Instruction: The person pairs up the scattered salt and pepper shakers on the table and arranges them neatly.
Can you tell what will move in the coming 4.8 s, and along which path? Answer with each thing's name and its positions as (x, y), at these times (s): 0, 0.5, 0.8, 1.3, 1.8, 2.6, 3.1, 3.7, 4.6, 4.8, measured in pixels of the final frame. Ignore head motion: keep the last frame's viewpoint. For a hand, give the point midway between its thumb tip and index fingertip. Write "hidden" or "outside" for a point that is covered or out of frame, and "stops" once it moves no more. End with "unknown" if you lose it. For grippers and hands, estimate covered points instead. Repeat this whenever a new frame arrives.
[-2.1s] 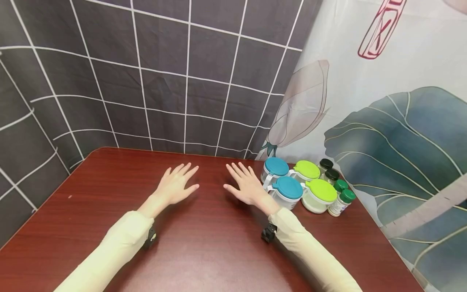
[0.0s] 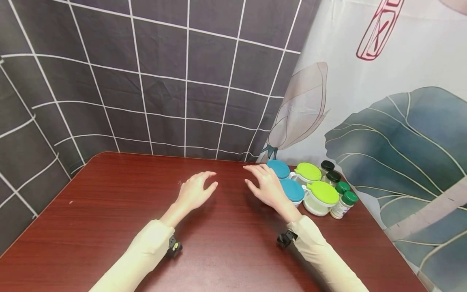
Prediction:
left hand: (218, 178) (225, 180) (229, 179) (237, 179) (243, 180) (252, 181) (256, 182) (261, 182) (268, 184) (268, 184)
right hand: (248, 174) (255, 172) (260, 172) (266, 170) (277, 170) (289, 169) (295, 170) (303, 170) (313, 169) (315, 168)

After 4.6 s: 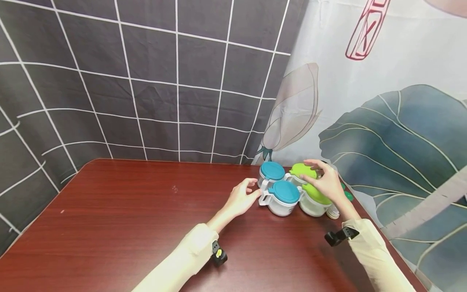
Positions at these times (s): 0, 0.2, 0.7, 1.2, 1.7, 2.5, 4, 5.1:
left hand: (262, 186) (263, 186) (265, 187) (266, 188) (268, 191) (271, 194) stops
right hand: (307, 169) (309, 169) (313, 169) (317, 170) (322, 169) (331, 167) (333, 172) (331, 173)

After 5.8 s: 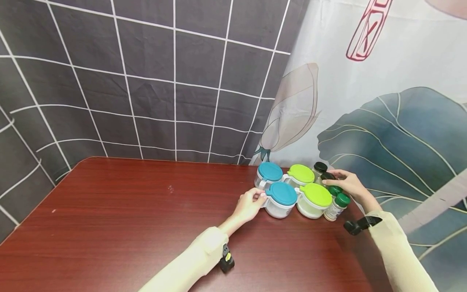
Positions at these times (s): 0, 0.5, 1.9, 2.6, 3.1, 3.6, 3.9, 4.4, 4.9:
glass shaker with black cap: (325, 180) (325, 181) (326, 181) (328, 182) (333, 182) (336, 182) stops
right hand: (329, 178) (331, 177) (338, 175) (339, 177) (344, 177) (346, 176) (348, 179) (347, 184) (347, 186)

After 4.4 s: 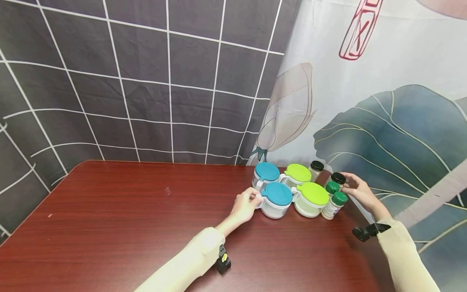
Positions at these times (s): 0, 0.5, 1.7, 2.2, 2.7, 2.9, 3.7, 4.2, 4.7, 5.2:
white seasoning pot with blue lid: (276, 200) (275, 201) (272, 202) (270, 202) (266, 201) (265, 201) (258, 198) (255, 197) (251, 196) (247, 195)
glass shaker with black cap: (334, 182) (334, 182) (337, 182) (340, 179) (346, 178) (347, 178) (346, 173) (347, 171) (344, 167) (338, 166)
left hand: (265, 198) (263, 199) (261, 202) (258, 200) (254, 199) (252, 199) (245, 197) (241, 196) (237, 195) (234, 195)
right hand: (344, 183) (344, 185) (345, 184) (348, 180) (353, 177) (354, 176) (353, 171) (356, 166) (353, 162) (346, 161)

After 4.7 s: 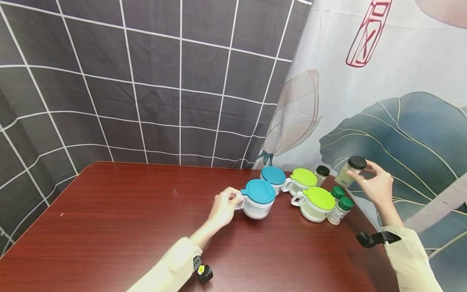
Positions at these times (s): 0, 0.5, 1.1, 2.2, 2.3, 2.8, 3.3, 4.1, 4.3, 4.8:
white seasoning pot with blue lid: (258, 199) (254, 198) (247, 195) (235, 195) (234, 196) (229, 197) (222, 196) (214, 197) (213, 195) (208, 196)
glass shaker with black cap: (350, 172) (344, 170) (333, 170) (312, 173) (310, 174) (299, 176) (289, 179) (271, 182) (268, 183) (259, 186)
left hand: (244, 198) (241, 197) (233, 195) (220, 195) (220, 196) (214, 197) (208, 197) (200, 198) (198, 197) (193, 197)
right hand: (359, 167) (353, 165) (340, 165) (320, 169) (317, 170) (305, 172) (294, 175) (277, 177) (273, 179) (264, 181)

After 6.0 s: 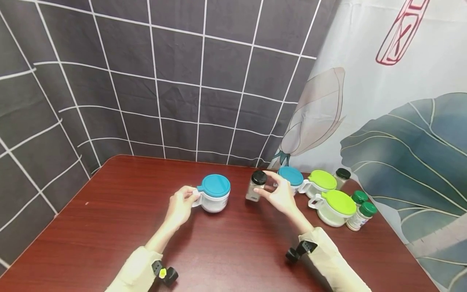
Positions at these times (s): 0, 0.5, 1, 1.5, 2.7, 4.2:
white seasoning pot with blue lid: (215, 193) (209, 191) (202, 190) (196, 187) (186, 185) (178, 178)
glass shaker with black cap: (256, 186) (247, 186) (238, 187) (231, 186) (214, 187) (205, 181)
left hand: (200, 194) (195, 193) (187, 192) (181, 190) (170, 189) (163, 183)
right hand: (261, 182) (251, 182) (242, 183) (235, 183) (216, 183) (209, 176)

